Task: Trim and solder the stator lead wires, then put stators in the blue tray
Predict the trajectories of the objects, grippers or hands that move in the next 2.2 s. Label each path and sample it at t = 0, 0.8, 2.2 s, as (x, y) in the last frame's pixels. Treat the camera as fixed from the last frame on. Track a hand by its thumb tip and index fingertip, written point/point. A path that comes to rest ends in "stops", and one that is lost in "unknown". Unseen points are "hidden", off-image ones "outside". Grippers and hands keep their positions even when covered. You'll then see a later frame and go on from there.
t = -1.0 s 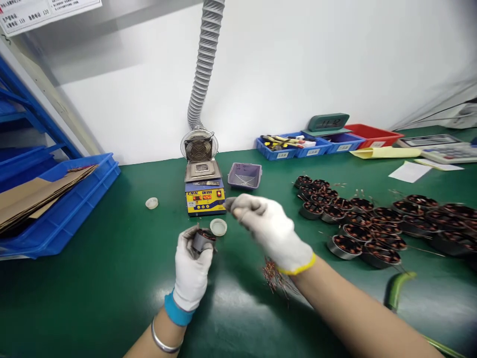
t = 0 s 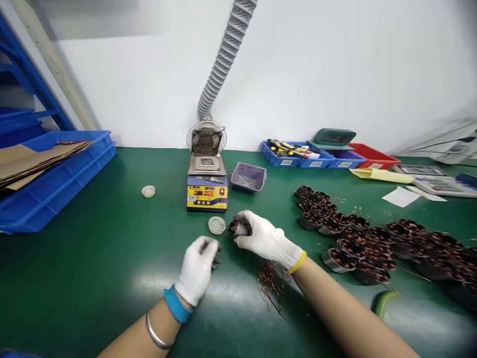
copper-wound stator: (239, 229) (230, 215) (210, 147)
left hand: (214, 240)/(217, 248) (242, 275)/(243, 263) (245, 285)/(243, 266)
right hand: (240, 238)/(236, 220) (231, 222)/(223, 215) (203, 147)/(211, 149)

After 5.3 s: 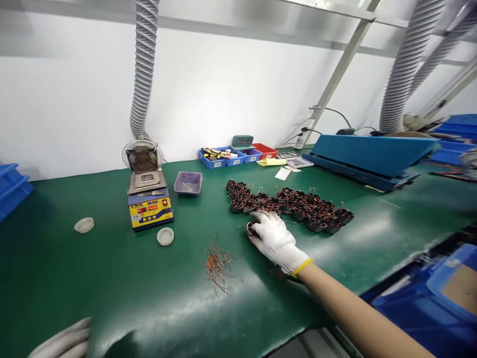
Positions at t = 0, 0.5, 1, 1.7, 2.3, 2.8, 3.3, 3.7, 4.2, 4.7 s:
copper-wound stator: (254, 231) (145, 264) (142, 266) (165, 262) (164, 270) (164, 268) (166, 272) (161, 272) (169, 275) (177, 273)
right hand: (252, 235)/(251, 232) (168, 253)/(161, 232) (170, 263)/(169, 267) (174, 247)/(173, 249) (176, 263)/(180, 264) (173, 261)/(178, 264) (176, 249)/(176, 256) (186, 217)/(186, 220) (175, 253)/(173, 256) (177, 269)/(180, 266)

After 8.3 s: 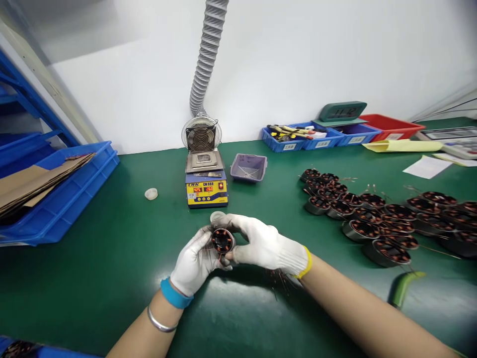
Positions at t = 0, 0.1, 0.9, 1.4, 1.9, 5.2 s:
copper-wound stator: (222, 242) (224, 245) (234, 210) (236, 205) (233, 215) hidden
left hand: (212, 233)/(219, 230) (212, 232)/(218, 229) (229, 250)/(222, 259) (234, 257)/(228, 264) (235, 259)/(231, 264) (108, 302)/(115, 291)
right hand: (229, 256)/(213, 227) (230, 256)/(218, 227) (229, 218)/(229, 203) (230, 210)/(231, 193) (230, 201)/(236, 215) unknown

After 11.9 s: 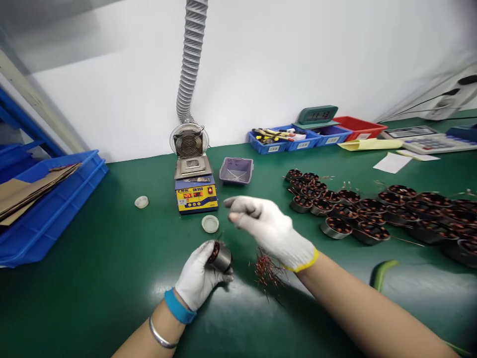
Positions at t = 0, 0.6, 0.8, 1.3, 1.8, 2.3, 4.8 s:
copper-wound stator: (220, 257) (211, 235) (220, 226) (219, 241) (225, 223) (224, 216) outside
left hand: (216, 241)/(221, 246) (202, 236)/(208, 227) (202, 241)/(208, 241) (189, 227)/(191, 231) (237, 273)/(231, 275) (236, 271)/(232, 273) outside
right hand: (233, 218)/(238, 226) (215, 244)/(214, 224) (217, 236)/(219, 219) (228, 242)/(214, 238) (219, 219)/(220, 218) (225, 223)/(219, 206) unknown

